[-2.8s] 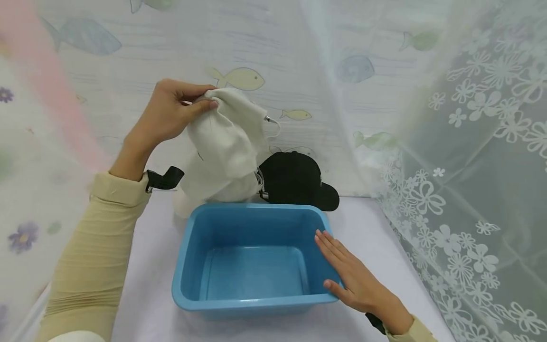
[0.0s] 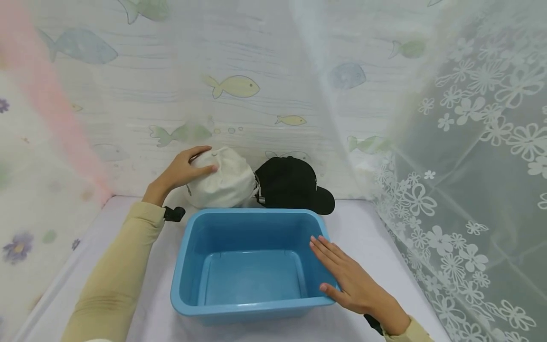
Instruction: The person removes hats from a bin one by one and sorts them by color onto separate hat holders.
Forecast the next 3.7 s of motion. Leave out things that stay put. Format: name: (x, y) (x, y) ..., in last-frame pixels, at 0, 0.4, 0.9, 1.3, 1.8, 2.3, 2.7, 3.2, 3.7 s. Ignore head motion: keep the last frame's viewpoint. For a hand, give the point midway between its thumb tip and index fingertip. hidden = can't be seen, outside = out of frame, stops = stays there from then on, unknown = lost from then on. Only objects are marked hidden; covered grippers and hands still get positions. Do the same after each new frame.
left hand: (211, 158) (197, 159) (165, 184) (164, 200) (167, 206) (172, 205) (170, 201) (172, 196) (176, 204)
right hand: (311, 264) (311, 263) (278, 231) (235, 164) (236, 164) (246, 170) (237, 164) (236, 174) (237, 172)

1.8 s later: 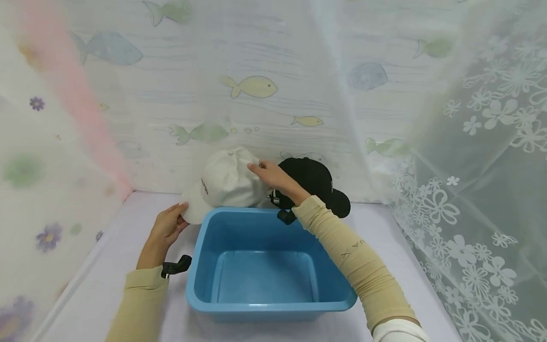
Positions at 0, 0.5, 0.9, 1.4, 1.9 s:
right hand: (251, 163) (261, 170) (252, 164) (251, 173) (252, 172)

